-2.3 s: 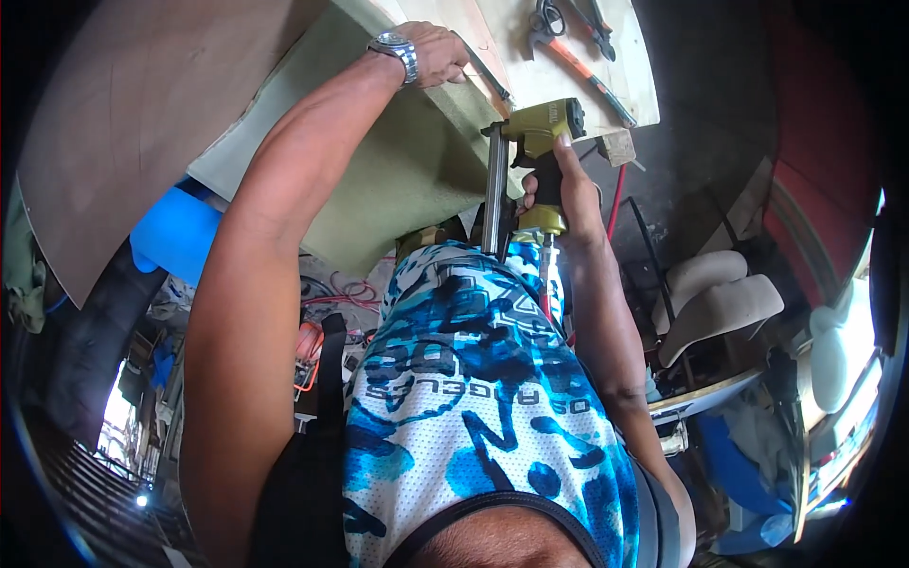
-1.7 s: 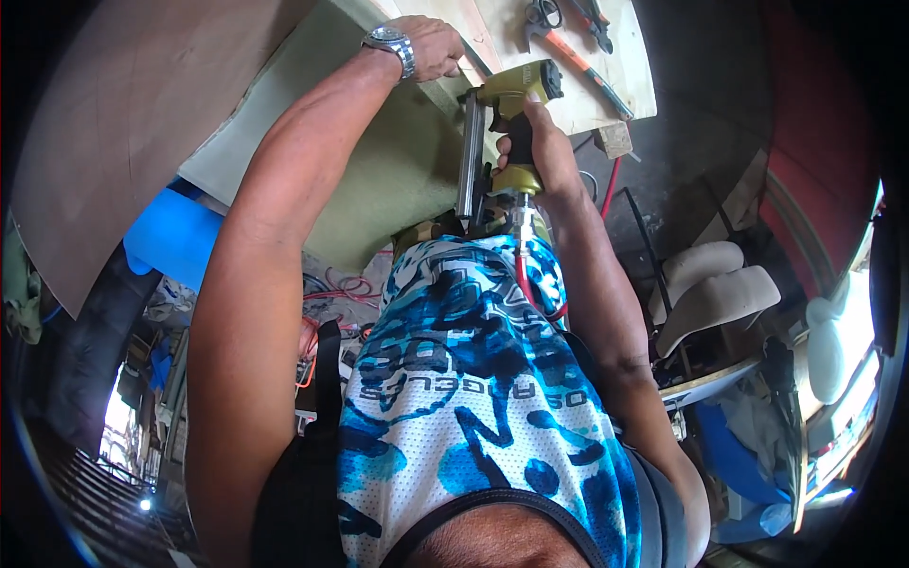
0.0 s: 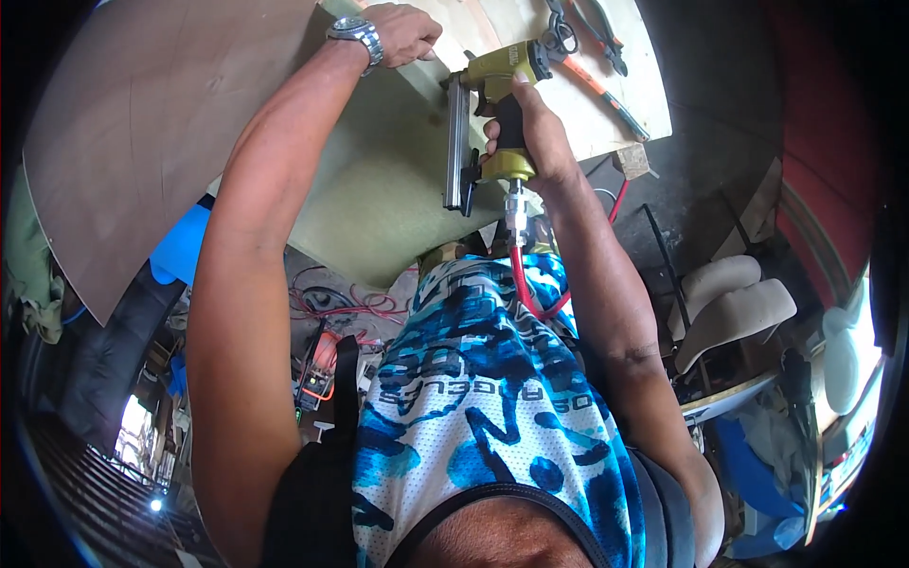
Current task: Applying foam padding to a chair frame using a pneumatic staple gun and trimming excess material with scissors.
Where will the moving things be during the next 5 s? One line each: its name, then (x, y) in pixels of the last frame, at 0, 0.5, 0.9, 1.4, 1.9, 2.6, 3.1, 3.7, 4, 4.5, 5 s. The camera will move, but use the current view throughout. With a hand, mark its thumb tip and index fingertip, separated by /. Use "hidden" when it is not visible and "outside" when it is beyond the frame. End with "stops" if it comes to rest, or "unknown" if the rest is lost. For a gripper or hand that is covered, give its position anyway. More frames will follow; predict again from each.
green pneumatic staple gun: (497, 106) (489, 89) (478, 76) (466, 56) (461, 43) (443, 13) (536, 88) (514, 122) (533, 114) (532, 118) (530, 141)
wooden chair frame with green padding: (313, 121) (307, 138) (312, 134) (315, 134) (292, 131) (305, 125) (322, 125) (383, 147) (388, 131) (359, 91) (345, 106)
left hand: (426, 52)/(409, 45) (412, 47)/(397, 37) (406, 28)/(386, 24) (405, 16)/(398, 13) unknown
right hand: (521, 75)/(490, 107) (509, 62)/(476, 96) (505, 48)/(466, 82) (482, 27)/(448, 60) (475, 14)/(444, 50) outside/(440, 17) (548, 118)/(555, 85) (544, 141)/(541, 104) (554, 137)/(554, 102) (550, 127)/(561, 104) (502, 177)/(509, 151)

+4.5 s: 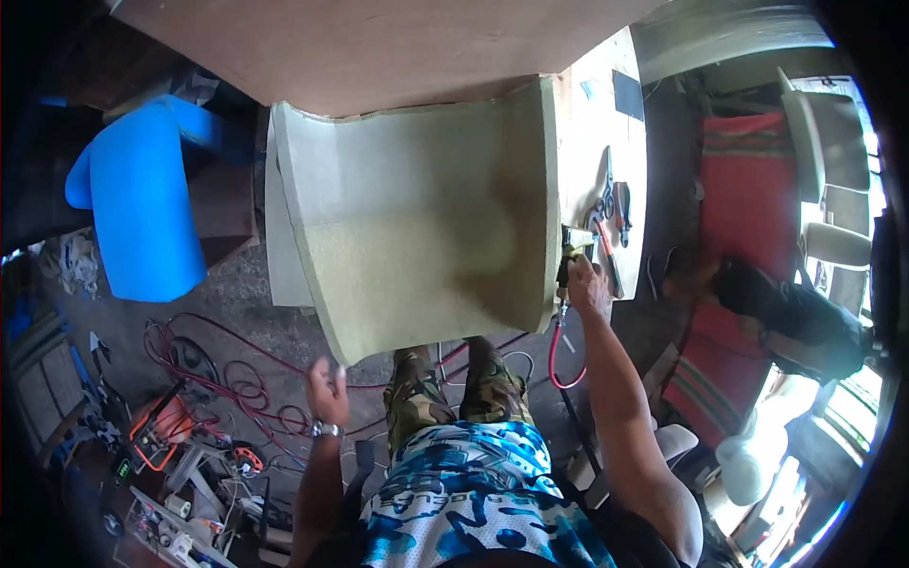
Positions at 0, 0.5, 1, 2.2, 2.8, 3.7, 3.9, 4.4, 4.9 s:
green pneumatic staple gun: (575, 253) (583, 270) (583, 270) (583, 270) (583, 270) (583, 270) (583, 270) (565, 236) (538, 225)
wooden chair frame with green padding: (412, 149) (389, 153) (381, 143) (437, 135) (406, 263) (436, 172) (388, 199) (331, 232) (339, 229)
left hand: (338, 368)/(323, 360) (335, 323)/(331, 330) (328, 323)/(318, 323) (354, 316)/(335, 313) (172, 370)/(153, 319) (379, 312)/(354, 271) (189, 282)/(205, 248) (473, 500)/(435, 531) (449, 479)/(475, 486)
right hand: (567, 268)/(581, 253) (519, 297)/(524, 277) (541, 306)/(560, 305) (529, 295)/(536, 274) (631, 431)/(625, 381) (642, 371)/(678, 304) (577, 390)/(576, 333) (556, 236)/(551, 249) (524, 229)/(534, 219)

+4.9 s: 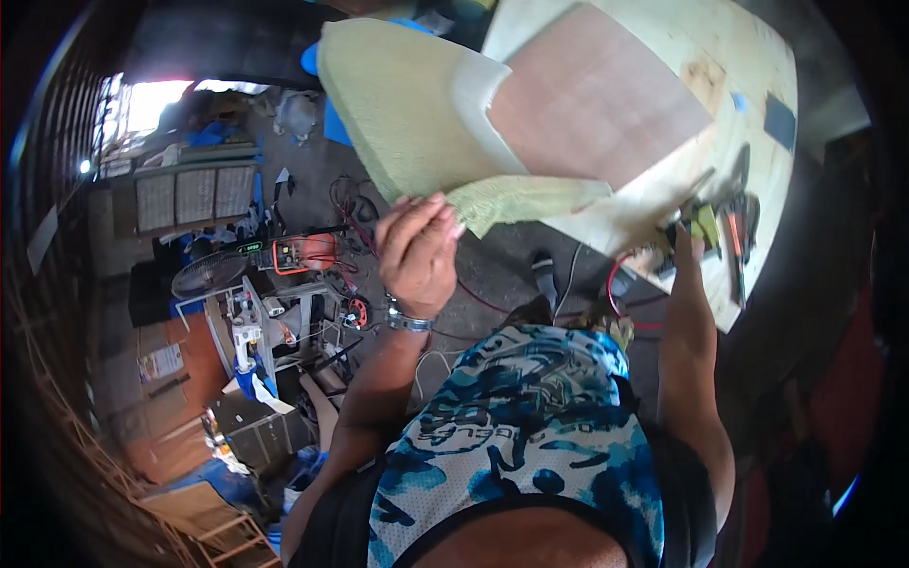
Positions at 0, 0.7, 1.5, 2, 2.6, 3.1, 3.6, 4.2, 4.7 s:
green pneumatic staple gun: (690, 230) (718, 228) (592, 287) (675, 324) (717, 322) (708, 306) (685, 315) stops
wooden chair frame with green padding: (490, 128) (407, 155) (474, 156) (455, 150) (545, 152) (545, 157) (527, 148) (461, 151) (395, 182)
large black scissors: (739, 180) (739, 180) (739, 180) (739, 180) (739, 180) (739, 180) (763, 257) (746, 253) (590, 316)
left hand: (454, 224)/(455, 210) (368, 142)/(369, 129) (454, 114)/(468, 101) (525, 249)/(525, 188) (400, 207)/(421, 182) (370, 214)/(392, 193) (406, 213)/(423, 201) (422, 229)/(435, 202) (371, 237)/(383, 179)
right hand: (676, 227)/(690, 225) (718, 250)/(711, 248) (562, 354)/(612, 386) (651, 348)/(668, 333) (687, 330)/(719, 318) (684, 317)/(707, 310) (749, 271)/(751, 275) (739, 261)/(731, 259) (593, 310)/(586, 312)

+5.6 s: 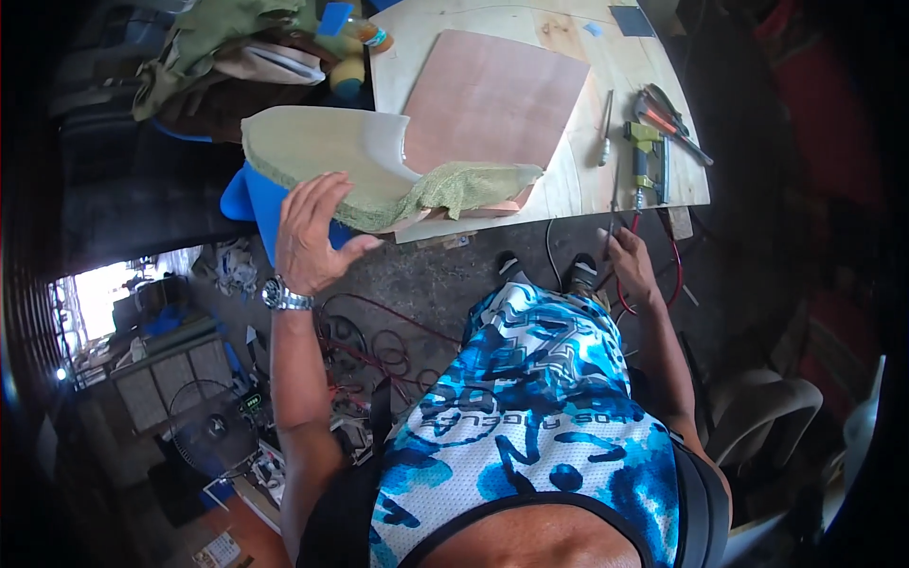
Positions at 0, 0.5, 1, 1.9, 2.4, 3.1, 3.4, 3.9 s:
wooden chair frame with green padding: (419, 163) (485, 149) (489, 94) (497, 165) (503, 142) (492, 179) (487, 183) (475, 182)
large black scissors: (612, 220) (625, 282) (616, 291) (594, 313) (589, 333) (575, 326) (573, 314) (555, 321)
left hand: (382, 241)/(350, 183) (480, 171)/(452, 139) (498, 98)/(457, 85) (488, 307)/(515, 252) (607, 214)/(598, 208) (569, 230)/(566, 227) (572, 236)/(571, 233) (566, 228)/(565, 228)
right hand: (601, 233)/(603, 249) (610, 268)/(606, 283) (594, 308)/(585, 317) (542, 332)/(557, 347) (535, 364)/(554, 367) (536, 382)/(561, 375) (533, 367)/(560, 362) (511, 366)/(539, 364)

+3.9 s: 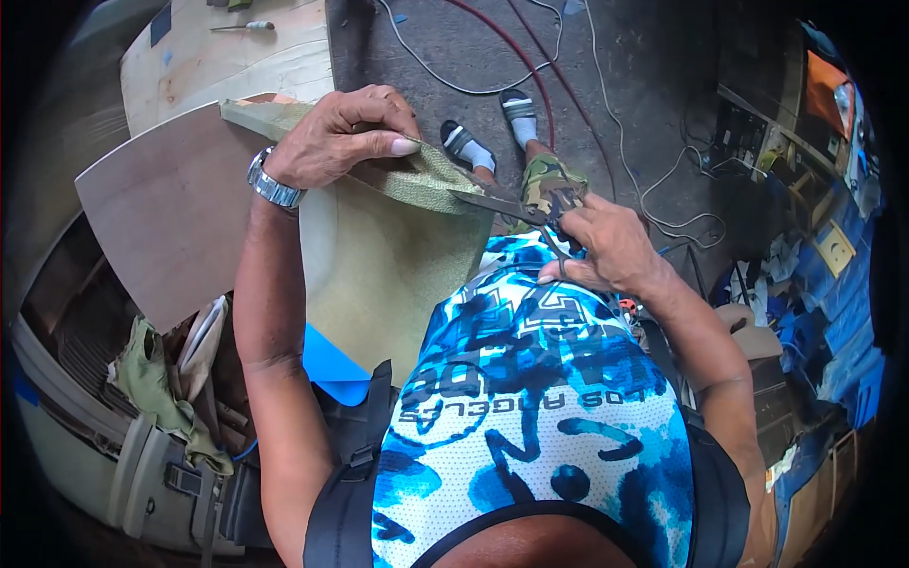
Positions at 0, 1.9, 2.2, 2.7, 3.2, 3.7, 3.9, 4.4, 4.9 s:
wooden chair frame with green padding: (320, 241) (305, 236) (310, 256) (253, 255) stops
large black scissors: (523, 214) (536, 193) (498, 201) (572, 255) (461, 187) (409, 183) (398, 173) (372, 166) (346, 160)
strip of green fabric: hidden (454, 150) (434, 162) (393, 159) (436, 155) (394, 148) (377, 147) (354, 133) (327, 128)
left hand: (408, 151)/(412, 145) (467, 134)/(460, 127) (442, 148)/(440, 137) (504, 164)/(498, 158) (540, 159)/(528, 143) (525, 145)/(508, 122) (520, 148)/(505, 122) (499, 113)/(488, 90) (463, 83)/(449, 65)
right hand: (547, 279)/(573, 236) (562, 266)/(616, 223) (522, 272)/(581, 223) (557, 299)/(601, 258) (559, 272)/(539, 226) (503, 256)/(474, 197) (490, 241)/(456, 186) (434, 225)/(413, 176) (389, 212)/(378, 170)

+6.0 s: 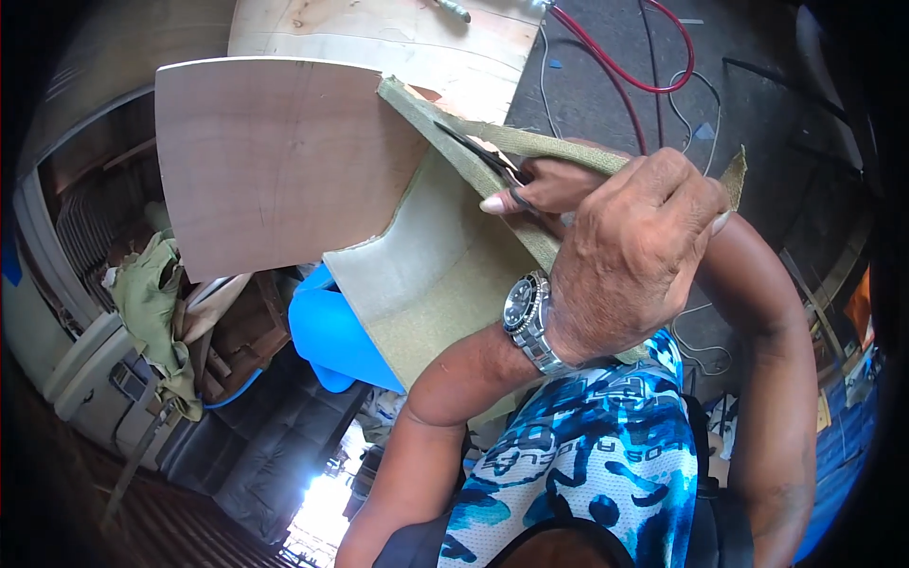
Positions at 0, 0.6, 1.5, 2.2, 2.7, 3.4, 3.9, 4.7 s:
wooden chair frame with green padding: (391, 234) (391, 234) (391, 234) (416, 269) (416, 201) (423, 44) (416, 120) (476, 248)
large black scissors: (490, 160) (476, 132) (656, 160) (571, 32) outside hidden hidden (580, 64)
strip of green fabric: (575, 153) (587, 141) (293, 324) hidden hidden hidden hidden hidden
left hand: (707, 219)/(710, 203) (723, 226)/(725, 207) (330, 389)/(327, 386) (418, 362)/(439, 316) (374, 296)/(382, 259) (248, 161)/(262, 124) (238, 240)/(265, 227) (311, 405)/(317, 398)
right hand: (514, 242)/(520, 215) (543, 259)/(553, 238) (645, 158)/(661, 189) (572, 91)/(564, 69) outside unknown

